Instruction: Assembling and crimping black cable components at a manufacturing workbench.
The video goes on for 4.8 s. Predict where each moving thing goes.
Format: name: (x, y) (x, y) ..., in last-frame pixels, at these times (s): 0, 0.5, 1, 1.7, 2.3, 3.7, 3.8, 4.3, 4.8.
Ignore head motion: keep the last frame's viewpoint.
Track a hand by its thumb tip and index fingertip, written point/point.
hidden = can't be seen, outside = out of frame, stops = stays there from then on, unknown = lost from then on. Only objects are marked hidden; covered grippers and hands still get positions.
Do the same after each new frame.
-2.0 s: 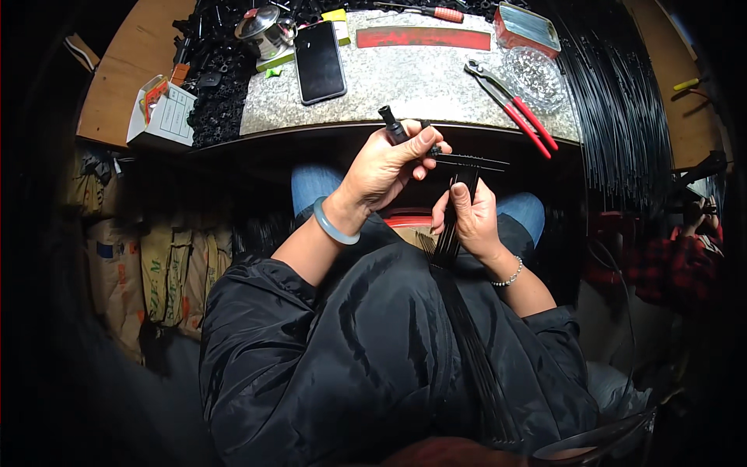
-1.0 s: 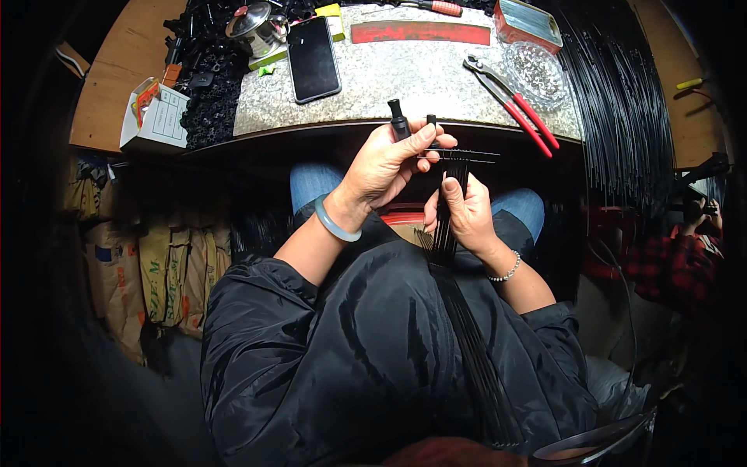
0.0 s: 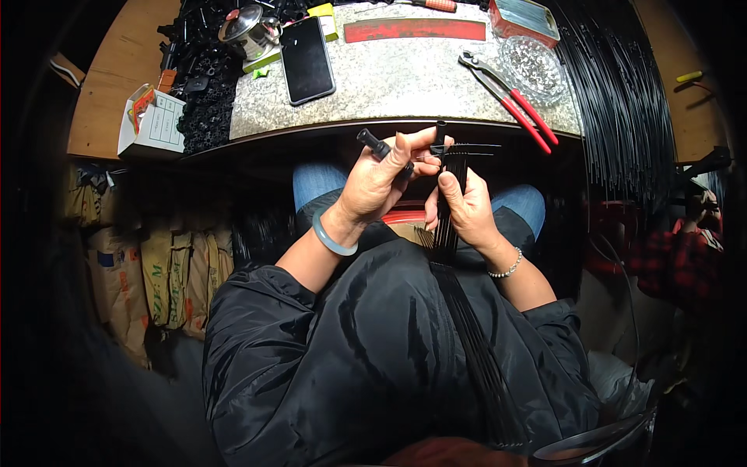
black plastic flanged sleeve: (379, 148) (387, 157) (391, 143) (392, 141) (390, 165) (392, 170) (396, 174) (400, 172) (389, 173)
left hand: (416, 141)/(439, 132) (434, 160)/(437, 136) (432, 154)/(441, 140) (427, 153)/(435, 149) (428, 156)/(424, 147) (422, 149)/(419, 143) (426, 152)/(420, 146) stops
right hand: (443, 174)/(427, 172) (449, 176)/(430, 167) (453, 167)/(425, 179) (461, 158)/(421, 190) (458, 157)/(430, 201) (460, 155)/(428, 193) (458, 157)/(428, 196) (456, 159)/(421, 189) (459, 158)/(430, 198)

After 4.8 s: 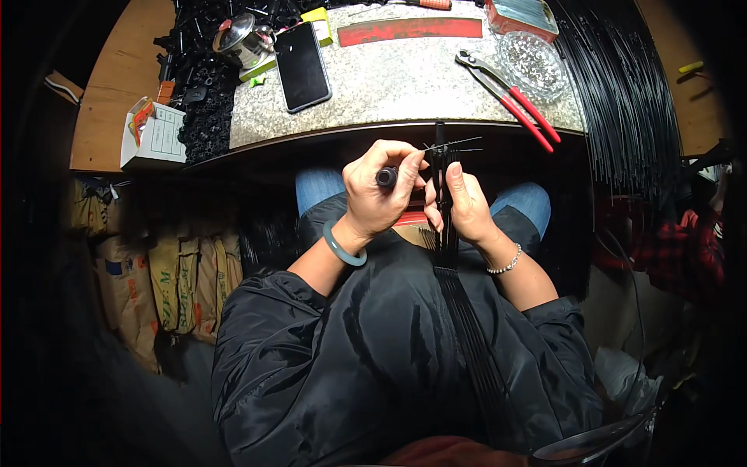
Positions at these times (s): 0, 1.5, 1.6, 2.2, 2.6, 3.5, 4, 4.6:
bundle of thin black rods: (446, 259) (446, 258) (446, 258) (446, 257) (448, 257) (464, 318) (459, 150) (424, 137)
black plastic flanged sleeve: (386, 179) (436, 110) (436, 110) (438, 114) (442, 120) (483, 258) (454, 78) (448, 84)
left hand: (420, 157)/(416, 154) (440, 114)/(451, 113) (440, 116)/(452, 117) (443, 131)/(455, 138) (445, 158)/(455, 138) (460, 263)/(475, 232) (427, 105)/(459, 100) (447, 124)/(439, 99)

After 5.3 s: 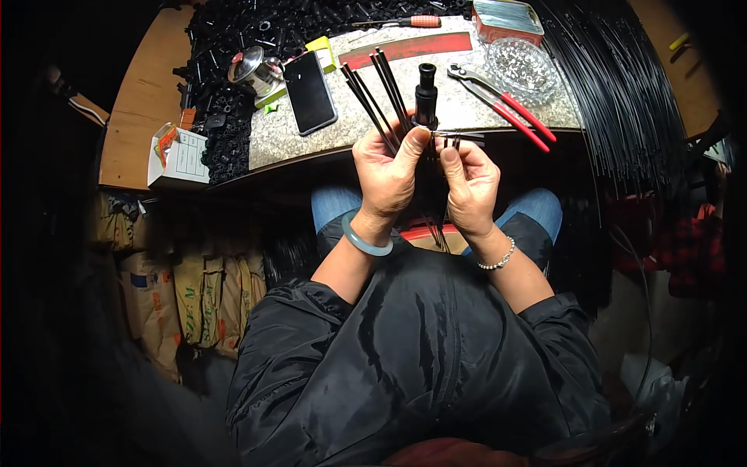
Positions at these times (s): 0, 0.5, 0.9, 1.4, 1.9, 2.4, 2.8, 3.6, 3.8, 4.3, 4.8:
bundle of thin black rods: (414, 158) (414, 160) (412, 162) (410, 165) (412, 163) (410, 161) (409, 158) (409, 161) (409, 162) (408, 162) (381, 137)
black plastic flanged sleeve: (426, 96) (420, 97) (419, 100) (415, 101) (415, 104) (411, 107) (408, 106) (408, 111) (410, 113) (414, 120) (359, 100)
left hand: (424, 131)/(421, 113) (414, 133)/(412, 115) (417, 135)/(415, 112) (423, 137)/(407, 113) (428, 140)/(413, 113) (416, 147)/(420, 121) (414, 148)/(413, 116) (415, 151)/(414, 120) (414, 155)/(416, 122) (406, 159)/(424, 129) (376, 153)/(409, 83)
right hand: (442, 150)/(435, 145) (433, 143)/(424, 144) (432, 143)/(426, 147) (433, 158)/(430, 145) (432, 155)/(432, 144) (427, 153)/(422, 145) (433, 152)/(433, 146) (431, 152)/(426, 147) (432, 148)/(420, 142) (432, 153)/(417, 147) (389, 202)/(402, 189)

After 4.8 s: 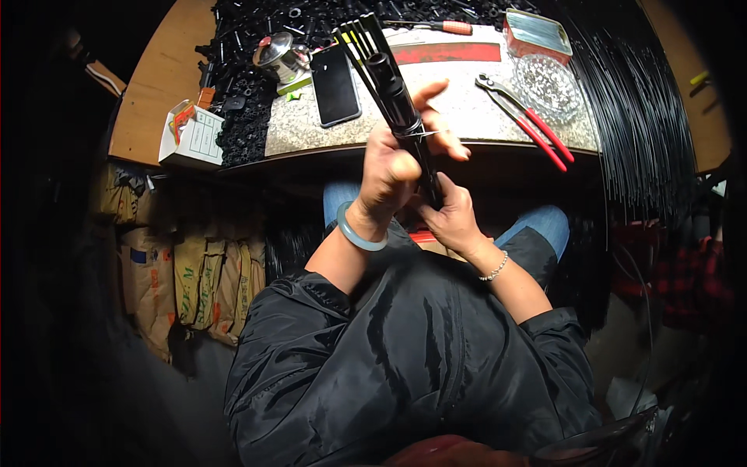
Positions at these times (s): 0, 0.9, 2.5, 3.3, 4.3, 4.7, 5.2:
bundle of thin black rods: (409, 138) (413, 158) (390, 144) (394, 158) (405, 165) (389, 151) (400, 154)
black plastic flanged sleeve: (396, 98) (413, 122) (385, 108) (393, 132) (410, 137) (382, 114) (409, 122)
red-handled pincers: (525, 117) (525, 117) (475, 174) (471, 233) (479, 207) (498, 191) (483, 218)
left hand: (411, 153)/(445, 87) (455, 146)/(460, 119) (421, 126)/(428, 110) (434, 152)/(446, 129) (439, 157)/(455, 135) (435, 141)/(441, 111) (439, 136)/(453, 132)
right hand: (407, 203)/(420, 191) (441, 171)/(451, 165) (513, 209)/(522, 185) (498, 305)/(479, 264) (505, 241)/(504, 235) (520, 229)/(531, 207) (511, 254)/(501, 251)

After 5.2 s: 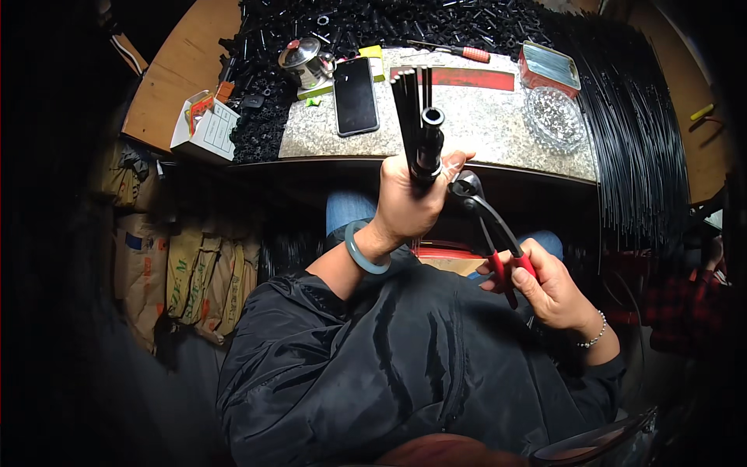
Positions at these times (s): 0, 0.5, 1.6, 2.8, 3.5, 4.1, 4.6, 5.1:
bundle of thin black rods: (419, 169) (422, 172) (407, 163) (419, 181) (421, 177) (422, 175) (394, 148) (385, 145)
black plastic flanged sleeve: (431, 140) (430, 141) (413, 127) (429, 157) (429, 149) (424, 153) (389, 134) (379, 126)
red-handled pincers: (491, 233) (483, 233) (512, 186) (486, 254) (481, 225) (495, 220) (543, 104) (525, 104)
left hand: (458, 156)/(469, 153) (462, 163)/(472, 165) (444, 151)/(453, 145) (462, 176)/(475, 158) (463, 172)/(474, 156) (457, 168)/(466, 153) (448, 169)/(454, 149) (439, 162)/(449, 147)
right hand: (513, 269)/(503, 267) (490, 272)/(494, 271) (535, 221)/(535, 199) (504, 316)/(487, 285) (499, 268)/(491, 216) (490, 246)/(491, 262) (568, 129)/(570, 128) (555, 120)/(556, 119)

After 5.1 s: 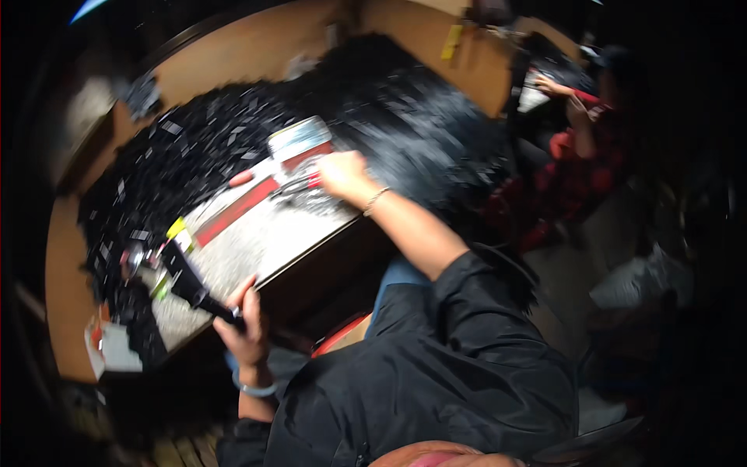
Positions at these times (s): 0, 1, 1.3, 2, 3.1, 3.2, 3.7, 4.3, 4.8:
bundle of thin black rods: (210, 304) (260, 312) (257, 314) (248, 310) (247, 311) (247, 312) (251, 313) (240, 312) (243, 317)
black plastic flanged sleeve: (198, 293) (251, 294) (248, 294) (238, 290) (236, 292) (235, 293) (241, 293) (229, 290) (232, 300)
red-handled pincers: (303, 183) (308, 331) (311, 333) (301, 368) (290, 365) (289, 366) (297, 356) (271, 355) (289, 244)
left hand: (249, 291)/(250, 274) (278, 296)/(282, 281) (277, 296)/(278, 282) (268, 292)/(270, 272) (264, 291)/(266, 273) (264, 291)/(266, 273) (283, 302)/(264, 273) (263, 295)/(257, 275) (263, 294)/(262, 281)
right hand: (333, 176)/(335, 174) (277, 288)/(273, 277) (281, 285)/(277, 277) (268, 322)/(255, 308) (259, 322)/(257, 309) (260, 323)/(258, 310) (259, 324)/(255, 309) (244, 312)/(243, 306) (266, 281)/(271, 294)

